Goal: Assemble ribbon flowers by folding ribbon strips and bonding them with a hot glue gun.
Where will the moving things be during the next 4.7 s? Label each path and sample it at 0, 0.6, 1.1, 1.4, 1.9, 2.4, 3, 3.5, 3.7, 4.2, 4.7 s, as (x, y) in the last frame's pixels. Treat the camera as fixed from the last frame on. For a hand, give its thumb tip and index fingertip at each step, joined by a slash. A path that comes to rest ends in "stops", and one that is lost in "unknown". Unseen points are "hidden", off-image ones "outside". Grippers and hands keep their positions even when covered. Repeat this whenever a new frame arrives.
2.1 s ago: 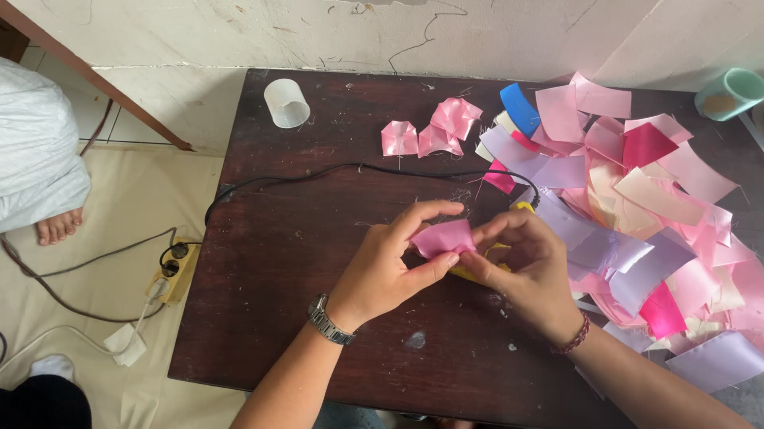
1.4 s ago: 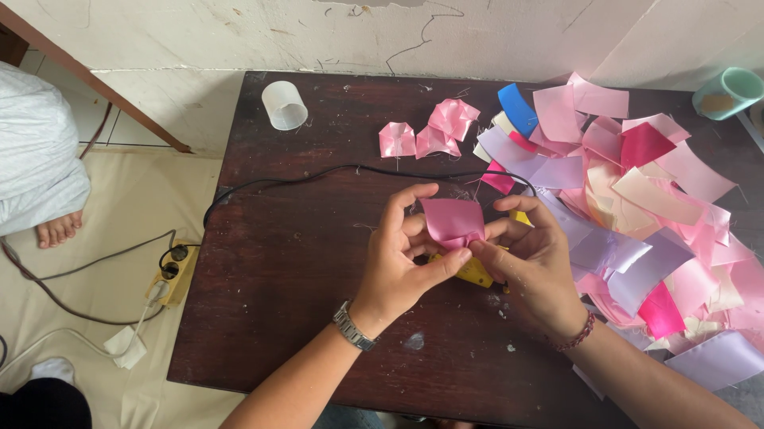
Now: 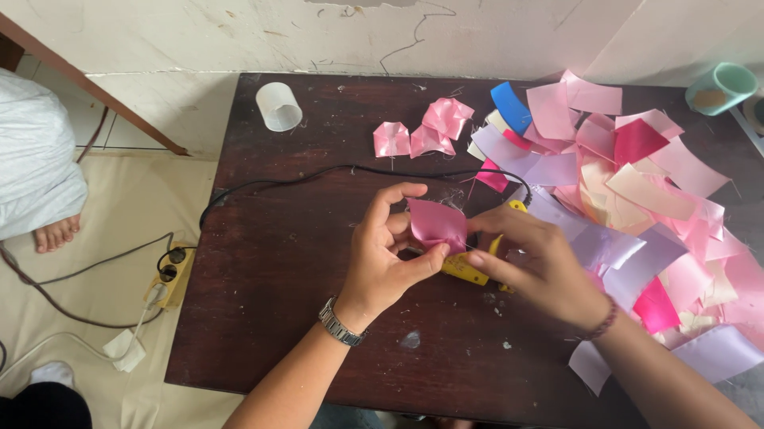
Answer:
folded pink satin ribbon petal: (437, 225) (442, 228) (432, 225) (433, 230) (409, 215) (411, 213) (420, 223) (420, 226) (421, 228) stops
yellow hot glue gun: (470, 269) (470, 269) (470, 269) (483, 268) (512, 211) (573, 219) (537, 229) stops
left hand: (448, 249)/(426, 193) (453, 254)/(433, 198) (443, 251)/(419, 192) (439, 259)/(422, 193) (422, 243)/(396, 184) (425, 243)/(398, 185) (431, 250)/(409, 195) (432, 250)/(411, 197) (431, 246)/(411, 199) (429, 244)/(411, 204) (428, 242)/(410, 209)
right hand: (468, 261)/(461, 235) (459, 247)/(457, 242) (514, 265)/(459, 248) (501, 258)/(459, 247) (512, 242)/(496, 203) (570, 247)/(517, 233) (539, 257)/(513, 247) (531, 257)/(528, 252) (526, 256)/(529, 250) (522, 261)/(516, 242) (523, 261)/(516, 239)

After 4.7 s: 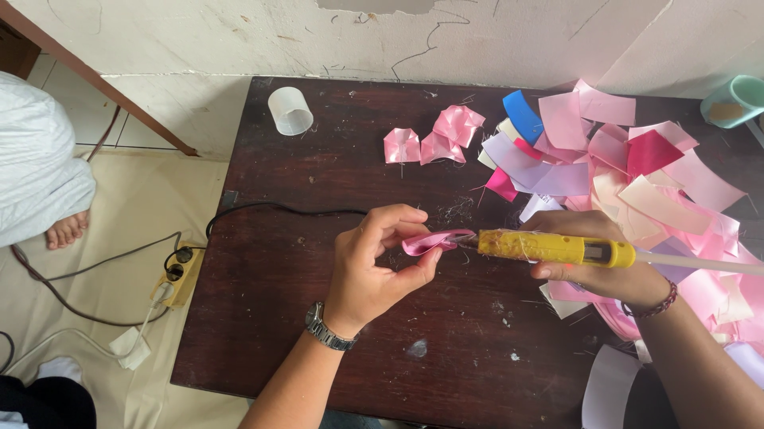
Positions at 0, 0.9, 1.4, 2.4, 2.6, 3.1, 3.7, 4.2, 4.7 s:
right hand: (533, 273)/(526, 250) (529, 278)/(528, 252) (523, 280)/(523, 255) (529, 277)/(534, 255) stops

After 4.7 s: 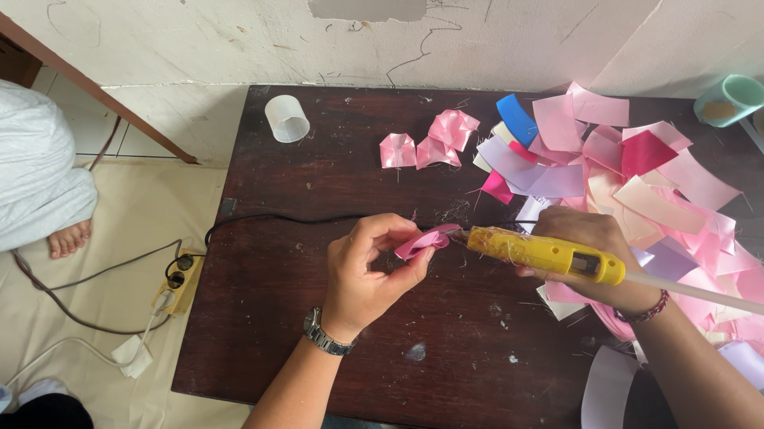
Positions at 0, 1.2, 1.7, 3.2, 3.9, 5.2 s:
folded pink satin ribbon petal: (426, 242) (400, 237) (437, 257) (439, 241) (441, 247) (475, 270)
yellow hot glue gun: (538, 253) (476, 296) (494, 313) stops
left hand: (429, 251)/(409, 226) (411, 260)/(379, 215) (447, 274)/(426, 238) (444, 265)/(426, 230) (447, 265)/(431, 231) (465, 285)/(462, 226)
right hand: (519, 276)/(532, 255) (512, 293)/(458, 268) (451, 284)/(455, 270) (459, 267)/(459, 268) (450, 281)/(456, 268) (491, 274)/(483, 234)

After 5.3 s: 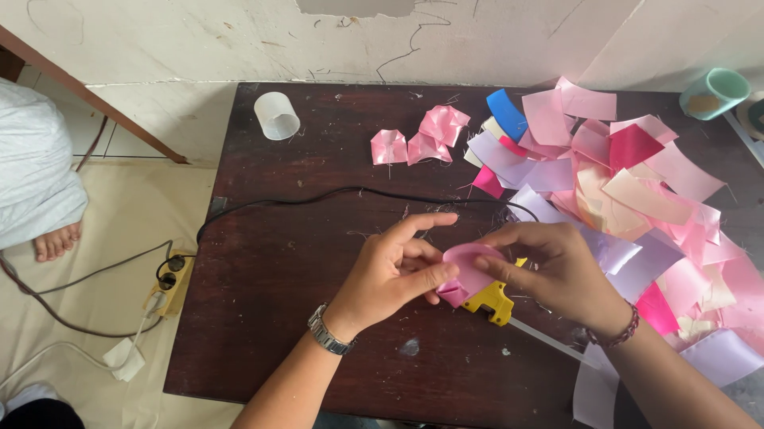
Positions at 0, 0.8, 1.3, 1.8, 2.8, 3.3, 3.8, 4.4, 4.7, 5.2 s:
folded pink satin ribbon petal: (468, 272) (457, 286) (452, 294) (450, 294) (455, 296) (464, 288) stops
left hand: (454, 271)/(454, 221) (446, 257)/(453, 249) (451, 269)/(453, 258) (449, 269)/(451, 257) (460, 271)/(460, 270) (458, 276)/(462, 265) (459, 273)/(462, 257) (458, 269)/(462, 255) (453, 267)/(459, 254) (451, 268)/(459, 258)
right hand: (476, 265)/(471, 247) (474, 264)/(462, 258) (461, 285)/(451, 274) (459, 274)/(457, 266) (464, 273)/(466, 273) (466, 275)/(463, 265) (468, 271)/(464, 259) (468, 269)/(465, 260) (472, 278)/(459, 269) (474, 269)/(465, 268)

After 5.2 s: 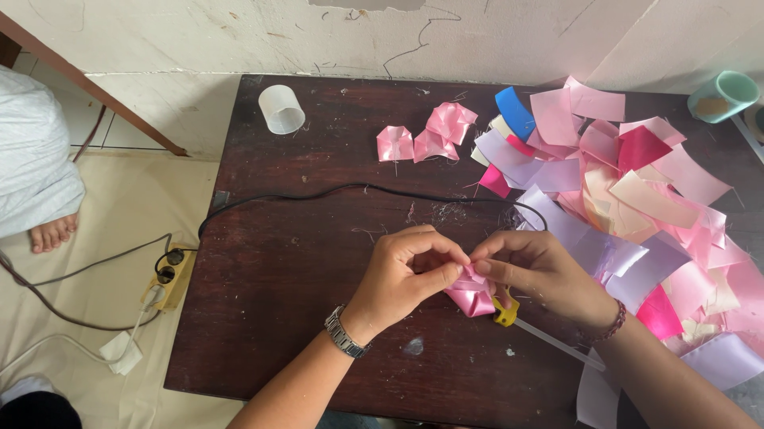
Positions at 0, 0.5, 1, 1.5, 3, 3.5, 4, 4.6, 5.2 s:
folded pink satin ribbon petal: (470, 292) (471, 294) (473, 295) (472, 292) (470, 296) (473, 246) (476, 249) (472, 271) (477, 258)
left hand: (459, 268)/(467, 258) (456, 270)/(466, 262) (461, 272)/(469, 261) (467, 269)/(465, 257) (461, 273)/(462, 260) (485, 289)/(475, 245) (470, 273)/(466, 246) (469, 264)/(466, 247) (467, 276)/(463, 225)
right hand: (481, 269)/(471, 268) (479, 274)/(464, 266) (477, 273)/(467, 266) (473, 272)/(466, 263) (475, 290)/(468, 275) (494, 242)/(489, 230) (491, 256)/(482, 239) (473, 266)/(468, 245) (481, 261)/(481, 254)

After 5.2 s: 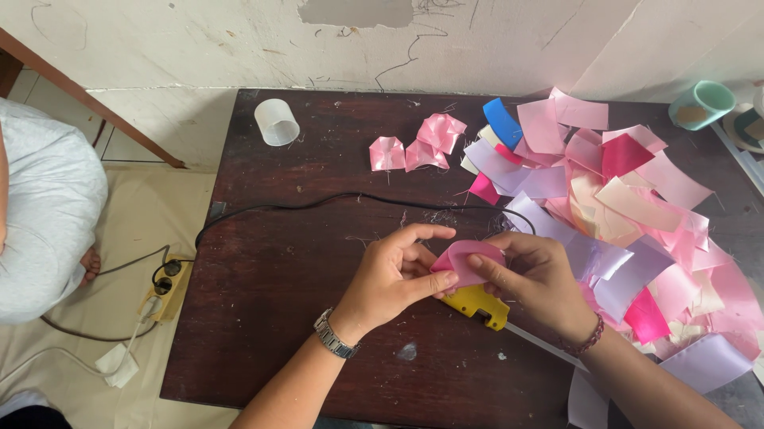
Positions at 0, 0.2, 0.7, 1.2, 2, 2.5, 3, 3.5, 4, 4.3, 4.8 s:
folded pink satin ribbon petal: (467, 263) (466, 264) (469, 266) (466, 267) (471, 261) (456, 251) (468, 258) (469, 251) (468, 256) (474, 263) (477, 282)
left hand: (457, 280)/(453, 231) (455, 280)/(453, 230) (459, 280)/(460, 244) (459, 296)/(456, 225) (451, 259)/(448, 250) (434, 241)/(432, 245) (443, 251)/(444, 254) (444, 255)/(441, 256) (444, 254)/(444, 256) (453, 262)/(451, 261) (461, 271)/(460, 257)
right hand: (471, 266)/(471, 259) (472, 269)/(473, 263) (474, 267)/(473, 263) (473, 271)/(472, 266) (452, 282)/(457, 254) (465, 287)/(459, 272) (463, 282)/(454, 273) (455, 279)/(453, 286) (464, 285)/(456, 282) (483, 272)/(477, 230) (475, 278)/(473, 261)

